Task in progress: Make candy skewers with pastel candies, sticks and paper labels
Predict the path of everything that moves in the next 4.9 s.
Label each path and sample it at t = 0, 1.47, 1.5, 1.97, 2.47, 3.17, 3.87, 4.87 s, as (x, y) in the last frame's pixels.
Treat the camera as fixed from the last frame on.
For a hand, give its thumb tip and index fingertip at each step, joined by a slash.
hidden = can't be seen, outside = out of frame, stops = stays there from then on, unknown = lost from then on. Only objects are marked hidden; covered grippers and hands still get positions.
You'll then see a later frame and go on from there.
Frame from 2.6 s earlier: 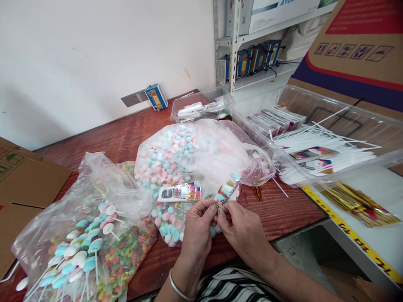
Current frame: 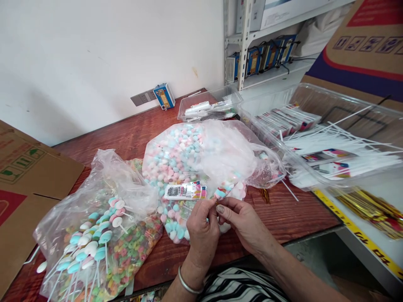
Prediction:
wrapped pastel candy skewer: (223, 191) (163, 225) (166, 267) (207, 226) (185, 215) hidden hidden hidden
clear printed candy wrapper: hidden hidden hidden hidden hidden (183, 194) (179, 196) (189, 206)
left hand: (215, 208)/(221, 200) (127, 229)/(186, 221) (124, 232)/(186, 226) (135, 239)/(190, 209) (187, 230)/(197, 205) unknown
right hand: (217, 206)/(214, 204) (189, 227)/(191, 237) (191, 221)/(193, 231) (199, 203)/(200, 208) (187, 238)/(189, 242) (189, 215)/(192, 224) (189, 186)/(186, 191) (204, 193)/(217, 206)

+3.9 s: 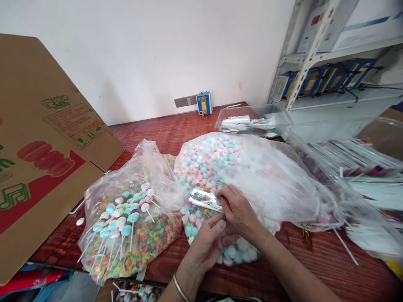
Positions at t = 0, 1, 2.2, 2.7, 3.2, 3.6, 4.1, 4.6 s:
clear printed candy wrapper: (210, 204) (221, 218) (219, 218) (217, 217) (222, 219) (221, 220) (218, 217) (190, 232)
left hand: (224, 219)/(230, 215) (222, 206)/(218, 219) (220, 210)/(218, 212) (224, 213)/(222, 209) (225, 213)/(224, 219) (226, 216)/(223, 214) (221, 212)/(223, 211) (186, 222)/(188, 228)
right hand: (221, 197)/(217, 201) (240, 211)/(250, 230) (235, 230)/(228, 230) (232, 228)/(222, 217) (237, 226)/(226, 222) (239, 226)/(228, 223) (230, 236)/(228, 222) (220, 238)/(209, 222)

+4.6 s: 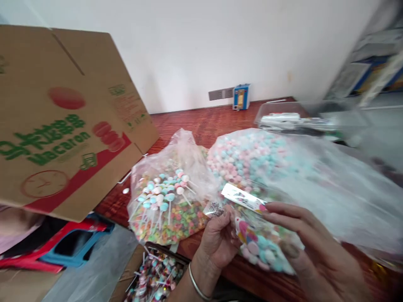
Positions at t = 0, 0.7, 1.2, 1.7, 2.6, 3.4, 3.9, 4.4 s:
clear printed candy wrapper: (232, 222) (103, 265) (137, 218) (211, 201) (236, 200) (240, 199) (245, 206) (259, 213)
pastel candy skewer with yellow gummy: hidden (149, 192) (176, 193) (203, 207) (267, 238) (263, 230) (260, 225) (263, 219)
left hand: (228, 213)/(228, 219) (101, 254)/(104, 264) (138, 213)/(136, 216) (209, 196)/(209, 200) (242, 194)/(240, 191) (244, 191)/(247, 190) (247, 193)/(248, 193) (255, 199)/(260, 199)
right hand: (277, 237)/(262, 218) (150, 199)/(150, 201) (192, 210)/(189, 211) unknown

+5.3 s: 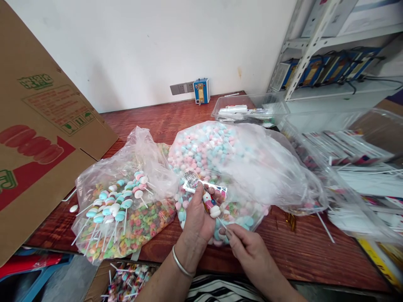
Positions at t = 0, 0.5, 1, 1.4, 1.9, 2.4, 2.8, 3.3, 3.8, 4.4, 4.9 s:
clear printed candy wrapper: (201, 192) (208, 193) (209, 193) (212, 191) (216, 189) (224, 211) (228, 191) (213, 189) (242, 202) (255, 206) (240, 194)
pastel candy skewer with yellow gummy: (207, 201) (209, 194) (206, 190) (209, 189) (215, 186) (223, 207) (228, 191) (213, 189) (244, 202) (255, 206) (239, 195)
gold twist tie: hidden hidden hidden hidden hidden hidden hidden (298, 220) (285, 216) (240, 209) (238, 209)
left hand: (202, 183)/(206, 186) (212, 188)/(219, 190) (223, 194)/(225, 192) (231, 201)/(239, 197) (228, 201)/(230, 198) (240, 226)/(239, 220) (238, 210)/(239, 206) (228, 209)/(224, 207) (224, 207)/(231, 208) (230, 214)/(238, 209) (238, 209)/(235, 210)
right hand: (227, 231)/(220, 238) (234, 224)/(227, 224) (231, 219)/(224, 218) (231, 215)/(226, 222) (231, 213)/(226, 209) (237, 225)/(237, 233) (237, 214)/(232, 220) (263, 222)/(262, 225) (280, 232)/(277, 237) (243, 220)/(240, 228) (241, 213)/(240, 210)

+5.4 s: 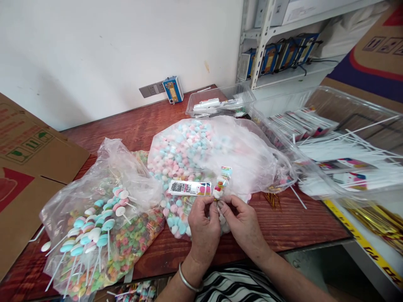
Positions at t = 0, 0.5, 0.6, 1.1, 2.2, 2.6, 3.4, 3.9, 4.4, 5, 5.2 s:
clear printed candy wrapper: (222, 184) (224, 185) (226, 185) (205, 199) (119, 293) hidden hidden hidden hidden hidden hidden
pastel candy skewer with yellow gummy: (222, 185) (223, 186) (225, 186) (200, 201) (119, 293) hidden hidden hidden hidden hidden hidden
clear printed candy wrapper: hidden hidden hidden (183, 191) (185, 190) (189, 193) (193, 199) (195, 204) (198, 200) (193, 199) (193, 197)
left hand: (213, 204)/(214, 201) (215, 206)/(219, 201) (217, 205)/(218, 201) (194, 253)/(212, 246) outside/(130, 283) (168, 283)/(176, 262) (191, 195)/(191, 195) (186, 192)/(190, 199) unknown
right hand: (220, 203)/(218, 206) (219, 201)/(222, 209) (220, 201)/(224, 206) (223, 208)/(215, 212) (199, 193)/(196, 189) (200, 185)/(200, 188) (206, 195)/(209, 198) (212, 194)/(224, 210) (209, 200)/(213, 204) (213, 195)/(212, 196) (214, 203)/(210, 198)

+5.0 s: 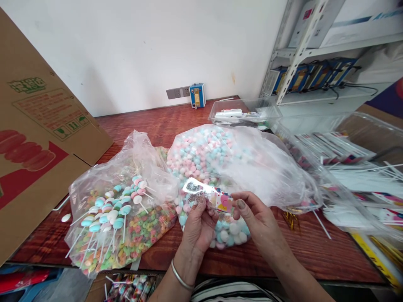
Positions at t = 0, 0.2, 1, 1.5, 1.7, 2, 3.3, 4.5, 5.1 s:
clear printed candy wrapper: (212, 201) (211, 200) (174, 218) outside (93, 260) (144, 217) (151, 263) (136, 217) (136, 248)
pastel candy skewer with red gummy: hidden hidden (108, 207) (119, 206) (117, 205) hidden (148, 199) (157, 199) (119, 201)
left hand: (205, 197)/(206, 200) (204, 197)/(204, 199) (157, 212)/(162, 211) (30, 301)/outside (74, 256)/(75, 254) (131, 214)/(132, 216) (134, 244)/(141, 248) (122, 214)/(122, 213) (121, 239)/(133, 241)

